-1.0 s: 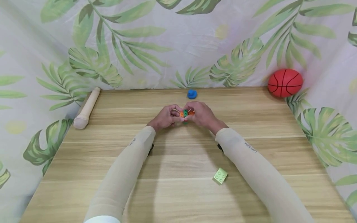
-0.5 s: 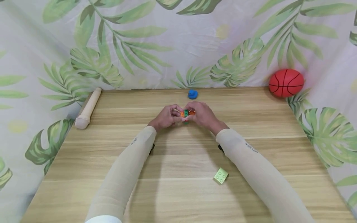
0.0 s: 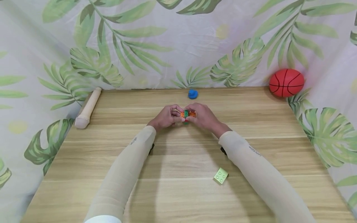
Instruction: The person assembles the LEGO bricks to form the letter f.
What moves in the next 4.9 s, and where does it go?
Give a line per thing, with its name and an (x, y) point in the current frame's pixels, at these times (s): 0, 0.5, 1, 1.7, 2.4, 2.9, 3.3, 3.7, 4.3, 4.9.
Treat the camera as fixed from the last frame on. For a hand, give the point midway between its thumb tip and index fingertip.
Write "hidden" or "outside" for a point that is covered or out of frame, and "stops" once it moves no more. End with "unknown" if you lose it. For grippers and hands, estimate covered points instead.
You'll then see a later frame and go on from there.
light green LEGO brick: (221, 176) (221, 176) (221, 176) (220, 176) (209, 164) (208, 165) (208, 165) (206, 162) (203, 140) (201, 120)
right hand: (178, 115) (189, 119) (201, 150) (212, 176) (202, 166) (200, 166) (201, 166) (199, 163) (195, 139) (194, 119)

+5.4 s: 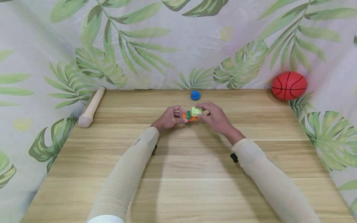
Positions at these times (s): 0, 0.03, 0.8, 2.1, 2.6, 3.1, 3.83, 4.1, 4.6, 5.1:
orange and green LEGO assembly: (190, 118) (190, 118) (190, 118) (190, 119) (190, 119) (191, 120) (193, 125) stops
right hand: (190, 111) (189, 111) (184, 112) (185, 113) (186, 113) (190, 117) (192, 122) (192, 124) (193, 123) (194, 121)

